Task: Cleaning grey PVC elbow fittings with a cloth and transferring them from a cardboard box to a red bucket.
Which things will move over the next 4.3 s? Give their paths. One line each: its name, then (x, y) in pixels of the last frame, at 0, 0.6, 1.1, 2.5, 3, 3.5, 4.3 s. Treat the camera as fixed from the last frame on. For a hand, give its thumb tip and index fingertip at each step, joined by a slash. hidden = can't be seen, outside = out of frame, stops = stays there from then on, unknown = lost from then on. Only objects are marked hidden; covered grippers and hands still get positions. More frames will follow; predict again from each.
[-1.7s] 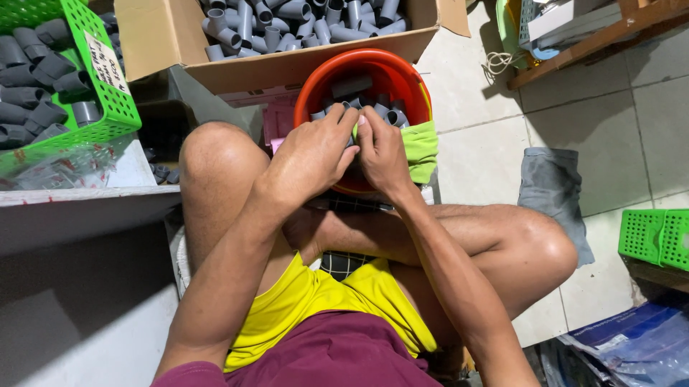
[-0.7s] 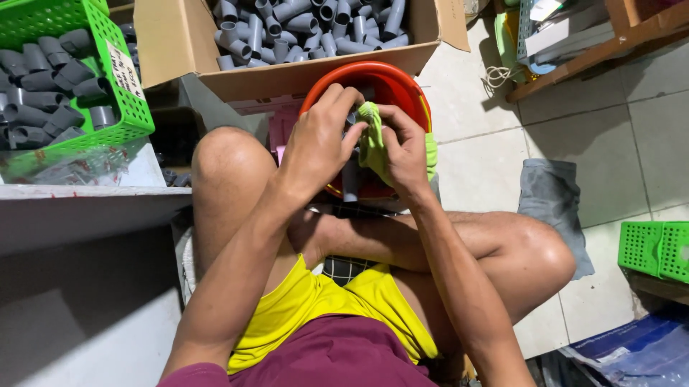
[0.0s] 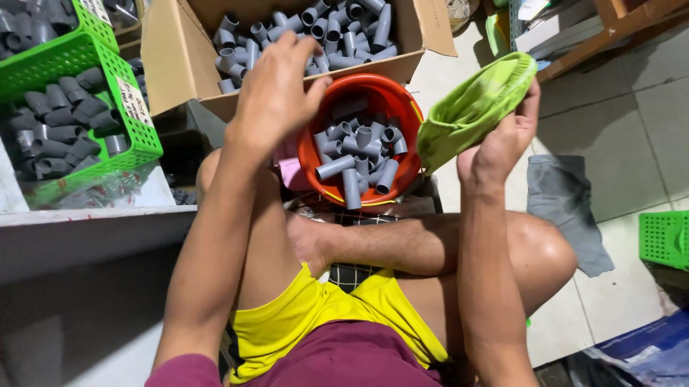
lime green cloth: (476, 105) (487, 113) (500, 114) hidden (500, 131) (433, 149) (450, 177)
grey PVC tee fitting: hidden hidden hidden hidden hidden (414, 105) (441, 151)
left hand: (320, 79)/(313, 53) (305, 55)/(302, 34) unknown
right hand: (499, 92)/(519, 70) (505, 107)/(528, 80) (532, 102)/(551, 80) unknown

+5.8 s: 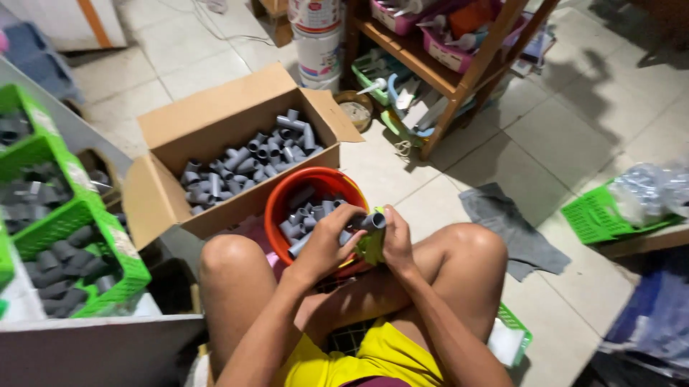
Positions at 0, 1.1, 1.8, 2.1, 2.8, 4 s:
lime green cloth: (372, 243) (355, 240) (349, 248) (353, 233) (353, 240) (350, 241)
grey PVC tee fitting: (368, 221) (338, 241) (335, 235) stops
left hand: (360, 237)/(367, 212) (348, 250)/(342, 234) (338, 248)/(334, 237) (330, 243)/(332, 234) (337, 248)/(332, 234) (337, 247)/(334, 238)
right hand: (387, 208)/(375, 227) (352, 224)/(352, 234) stops

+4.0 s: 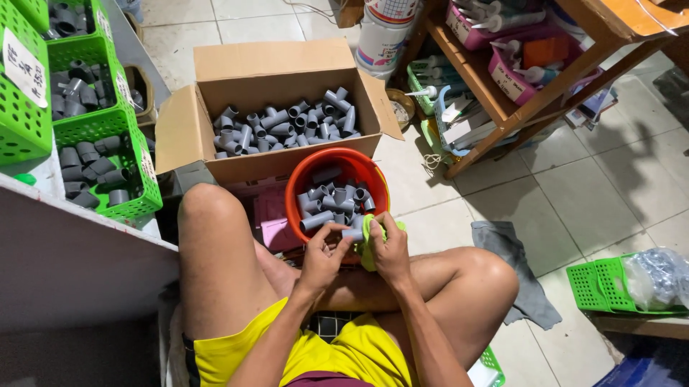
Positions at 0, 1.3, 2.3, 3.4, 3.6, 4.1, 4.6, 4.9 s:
lime green cloth: (370, 239) (375, 235) (386, 218) (385, 221) stops
grey PVC tee fitting: (355, 230) (353, 228) (342, 224) (341, 225) (342, 219) (344, 208) (352, 210) (358, 211)
left hand: (356, 240)/(354, 231) (346, 234)/(347, 224) (345, 220)/(342, 199) (342, 215)/(336, 197) (344, 216)/(337, 197) (347, 215)/(349, 192) (347, 213)/(353, 200) (355, 222)/(360, 211)
right hand: (373, 220)/(370, 230) (374, 221)/(370, 225) (338, 240)/(354, 205) (328, 248)/(351, 204) (335, 243)/(359, 199) (360, 232)/(355, 200) (365, 218)/(363, 211) (371, 216)/(364, 211)

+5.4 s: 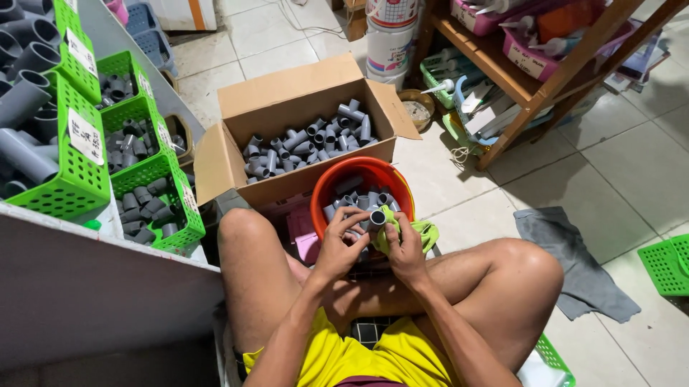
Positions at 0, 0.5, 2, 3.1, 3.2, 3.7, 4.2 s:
grey PVC tee fitting: (374, 220) (373, 222) (373, 218) (359, 220) (359, 220) (356, 216) (362, 221)
left hand: (372, 235)/(373, 214) (373, 227)/(375, 209) (365, 234)/(370, 208) (358, 220)/(343, 205) (359, 222)/(343, 206) (357, 218)/(344, 217) (370, 226)/(370, 232)

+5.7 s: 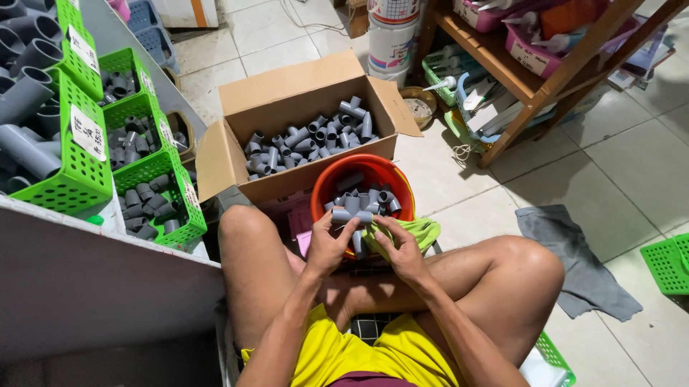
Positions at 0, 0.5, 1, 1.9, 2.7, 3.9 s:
grey PVC tee fitting: (352, 215) (366, 215) (357, 214) (362, 209) stops
right hand: (376, 233)/(370, 217) (385, 223)/(388, 211) (379, 227)/(377, 216) (382, 223)/(383, 211) (382, 229)/(379, 221) (383, 224)/(383, 215)

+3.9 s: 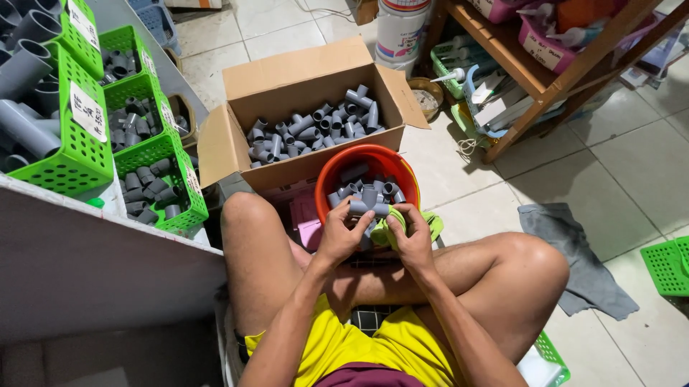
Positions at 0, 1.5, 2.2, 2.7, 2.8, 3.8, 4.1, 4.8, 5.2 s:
left hand: (373, 213)/(373, 215) (375, 217)/(375, 218) (374, 219)/(374, 219) (375, 220)/(374, 219) (374, 221)/(374, 219) (368, 218)/(371, 214) (368, 215)/(358, 207) (374, 219)/(370, 199) (375, 216)/(375, 196)

